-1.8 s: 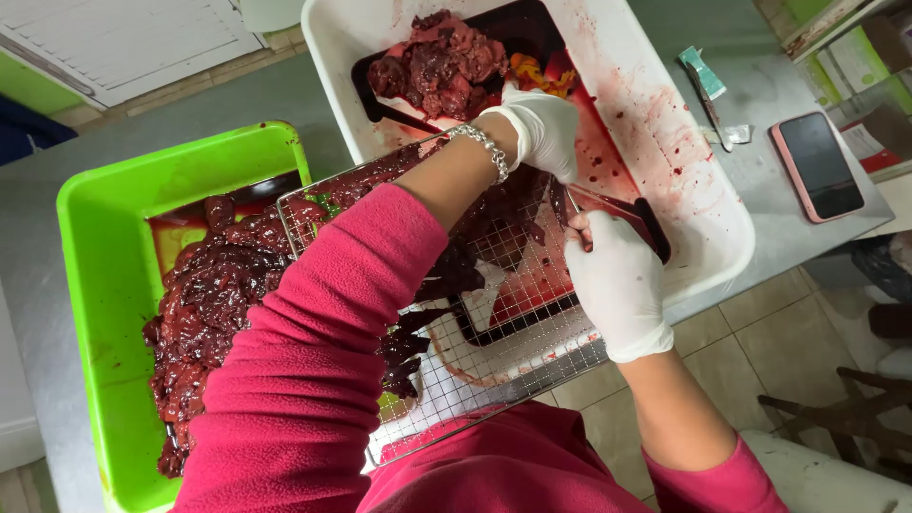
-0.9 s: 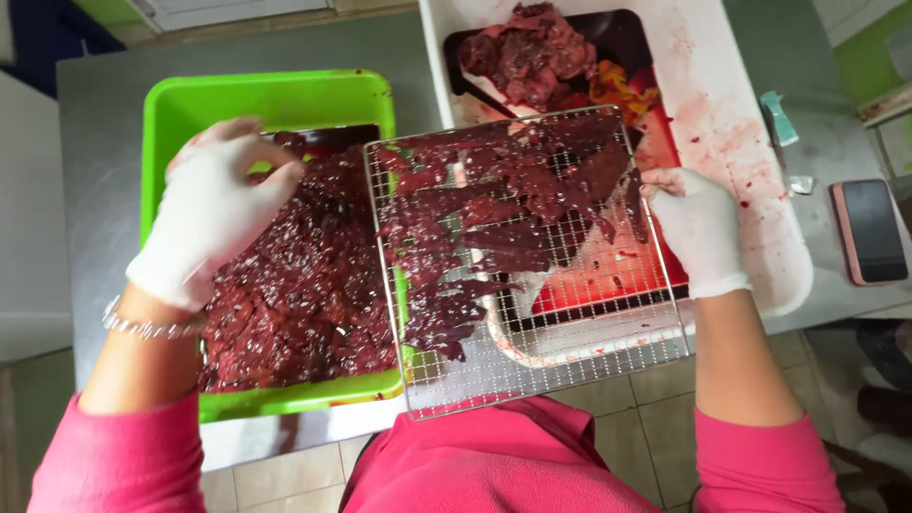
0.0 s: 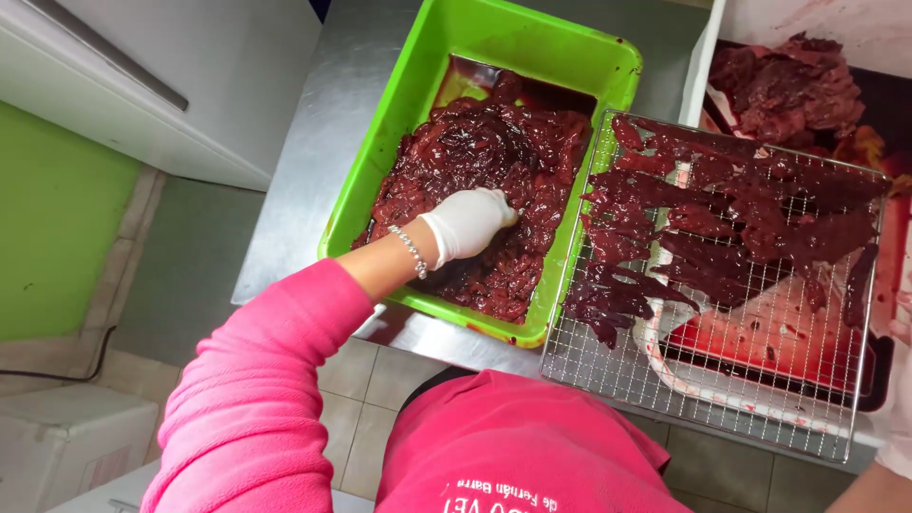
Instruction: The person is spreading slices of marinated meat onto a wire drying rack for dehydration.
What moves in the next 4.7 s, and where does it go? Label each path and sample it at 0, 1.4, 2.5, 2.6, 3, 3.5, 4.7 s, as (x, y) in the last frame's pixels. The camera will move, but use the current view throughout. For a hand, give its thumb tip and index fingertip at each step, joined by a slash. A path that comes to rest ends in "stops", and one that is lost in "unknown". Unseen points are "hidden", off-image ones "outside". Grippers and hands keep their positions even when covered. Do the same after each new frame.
small reddish meat slice: (512, 217) (504, 201) (542, 206) (564, 209) (680, 261) (749, 303) hidden
left hand: (486, 230)/(509, 221) (477, 186)/(489, 183) (539, 218)/(544, 212) (557, 220)/(562, 214) (671, 271)/(679, 265) (741, 293)/(742, 284) (457, 185)/(475, 168)
right hand: (894, 307)/(888, 288) (506, 221)/(507, 209) (546, 223)/(557, 203) (572, 227)/(583, 205) (701, 278)/(716, 264) (795, 328)/(808, 322) (795, 293)/(803, 274)

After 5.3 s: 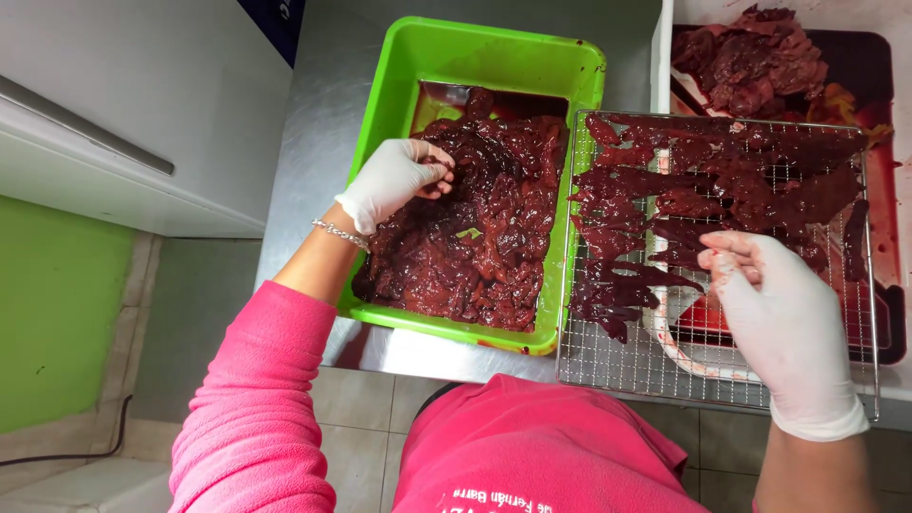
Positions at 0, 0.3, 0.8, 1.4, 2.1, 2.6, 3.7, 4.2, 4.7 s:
long dark meat strip: (445, 177) (451, 149) (619, 165) (708, 286) (804, 292) (857, 277) (897, 290) (904, 292) (875, 301)
left hand: (445, 169)/(452, 169) (453, 129)/(463, 128) (624, 139)/(648, 133) (675, 288)/(673, 277) (757, 294)/(735, 302) (841, 224)/(830, 218) outside outside (892, 296)/(896, 295)
right hand: (719, 260)/(712, 239) (660, 249)/(651, 228) (598, 220)/(596, 192) (729, 298)/(712, 274) (818, 312)/(807, 302) (858, 318)/(850, 305) outside outside (886, 312)/(892, 292)

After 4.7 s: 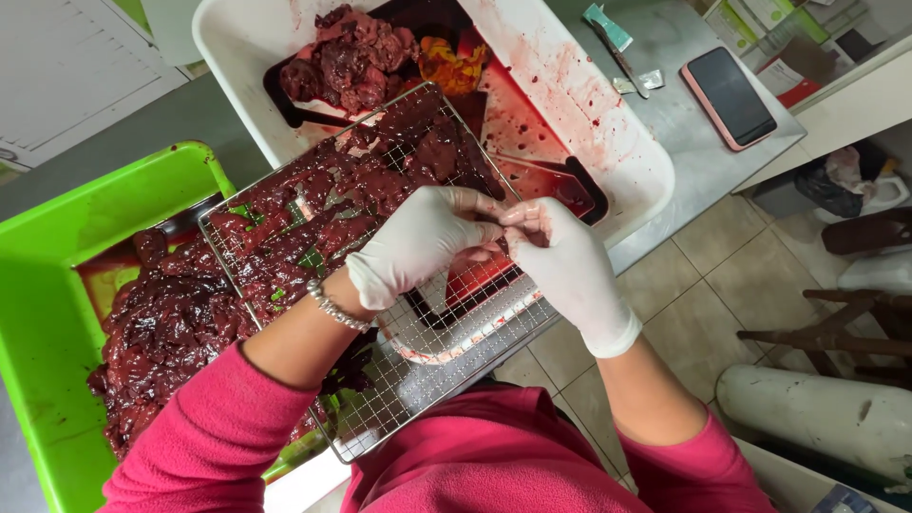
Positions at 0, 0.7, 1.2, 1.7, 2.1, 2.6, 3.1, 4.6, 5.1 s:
long dark meat strip: (504, 232) (516, 230) (517, 229) (498, 212) stops
dark tapered meat strip: hidden hidden hidden hidden hidden hidden hidden (200, 326) (133, 316)
left hand: (496, 231)/(506, 222) (521, 222)/(528, 213) (515, 208)/(522, 206) (462, 170)/(444, 138) (177, 314)/(162, 292) (178, 432)/(195, 416) (222, 353)/(233, 337) (210, 338)/(193, 333) (133, 325)/(113, 338)
right hand: (510, 239)/(505, 220) (546, 250)/(553, 242) (553, 244)/(562, 236) (550, 242)/(557, 231) (475, 261)/(480, 248) (386, 306)/(388, 287) (395, 316)/(399, 295) (394, 320)/(388, 296) (374, 317)/(368, 294)

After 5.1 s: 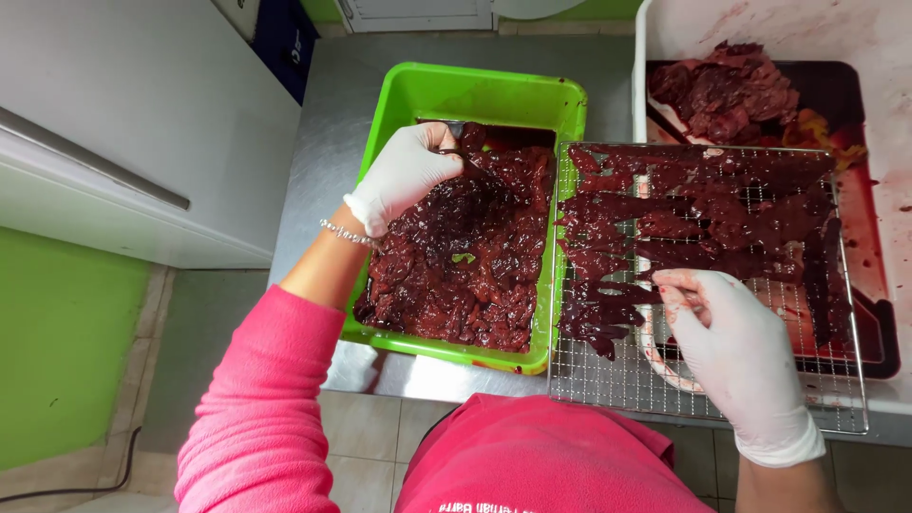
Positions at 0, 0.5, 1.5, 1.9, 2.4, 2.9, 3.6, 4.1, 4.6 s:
dark tapered meat strip: (467, 161) (636, 238) (597, 348) (604, 353) (620, 352) stops
narrow dark red meat strip: hidden hidden hidden hidden hidden (467, 263) (555, 244) (649, 268) (639, 267)
left hand: (459, 167)/(443, 167) (649, 249)/(627, 241) (584, 349)/(560, 339) (572, 341)/(556, 335) (429, 253)/(428, 248) (449, 262)/(464, 259) (545, 233)/(566, 229) (634, 277)/(647, 261) (657, 269)/(664, 267)
right hand: (666, 294)/(667, 272) (662, 265)/(657, 223) (627, 359)/(632, 342) (654, 350)/(658, 331) (718, 332)/(709, 313) (698, 330)/(688, 311) (626, 284)/(625, 240) (666, 280)/(659, 268) (687, 280)/(669, 257)

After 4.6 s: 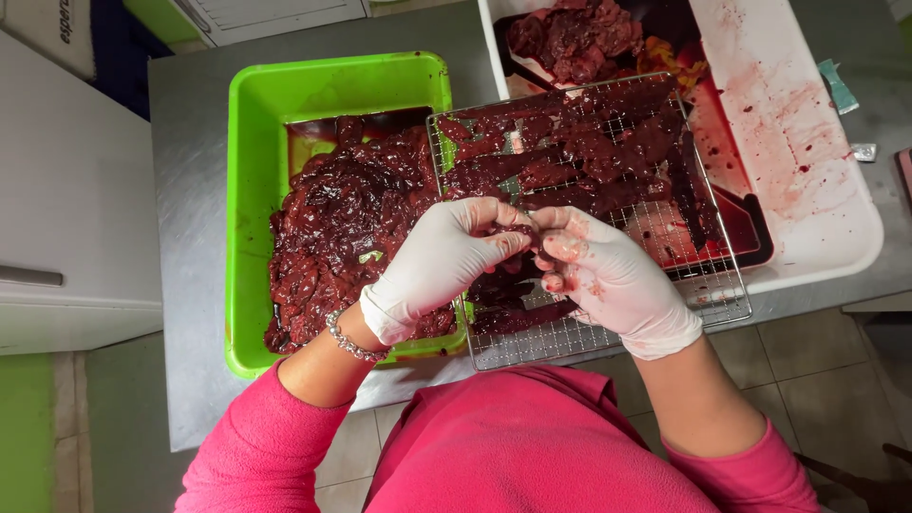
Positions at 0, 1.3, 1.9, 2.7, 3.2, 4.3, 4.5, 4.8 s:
narrow dark red meat strip: (524, 237) (568, 297) (582, 288) (607, 280) stops
red meat slice: hidden hidden hidden hidden (393, 228) (425, 215) (431, 216) (467, 224)
left hand: (522, 240)/(531, 236) (541, 305)/(525, 293) (534, 286)/(522, 284) (368, 293)/(379, 265) (386, 235)/(392, 220) (406, 242)/(429, 212) (423, 236)/(435, 216) (473, 230)/(482, 229)
right hand: (556, 241)/(539, 223) (616, 285)/(612, 269) (633, 270)/(635, 252) (639, 240)/(640, 220) (654, 259)/(649, 239) (432, 222)/(424, 213) (446, 222)/(447, 212) (487, 240)/(492, 225)

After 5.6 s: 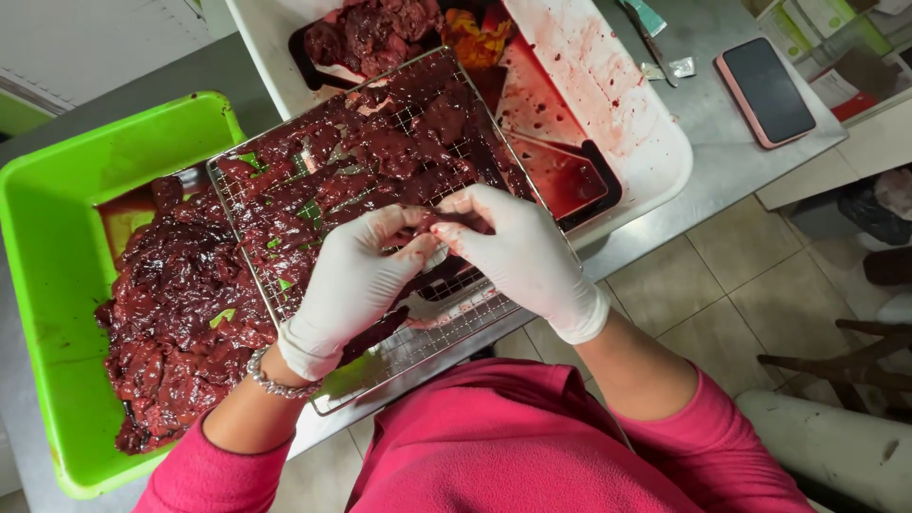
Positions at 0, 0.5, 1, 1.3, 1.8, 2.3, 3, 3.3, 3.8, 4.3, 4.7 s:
red meat slice: (439, 224) (470, 217) (455, 256) (453, 246) (462, 216) stops
thin reddish meat piece: hidden hidden hidden hidden hidden hidden (195, 354) (146, 348) (334, 276) (460, 250) (534, 227)
left hand: (432, 245)/(432, 225) (450, 236)/(459, 230) (430, 281)/(430, 271) (419, 257)/(416, 251) (380, 241)/(369, 246) (178, 362)/(181, 347) (186, 367)/(197, 354) (134, 348)/(169, 350) (299, 272)/(344, 283) (434, 269)/(442, 268) (350, 260)/(373, 253)
right hand: (443, 232)/(437, 215) (486, 224)/(481, 215) (474, 255)/(478, 235) (461, 237)/(470, 222) (493, 182)/(497, 166) (470, 206)/(473, 195) (397, 245)/(406, 226) (346, 272)/(348, 252) (335, 286)/(332, 256) (477, 260)/(489, 243) (548, 219)/(546, 200)

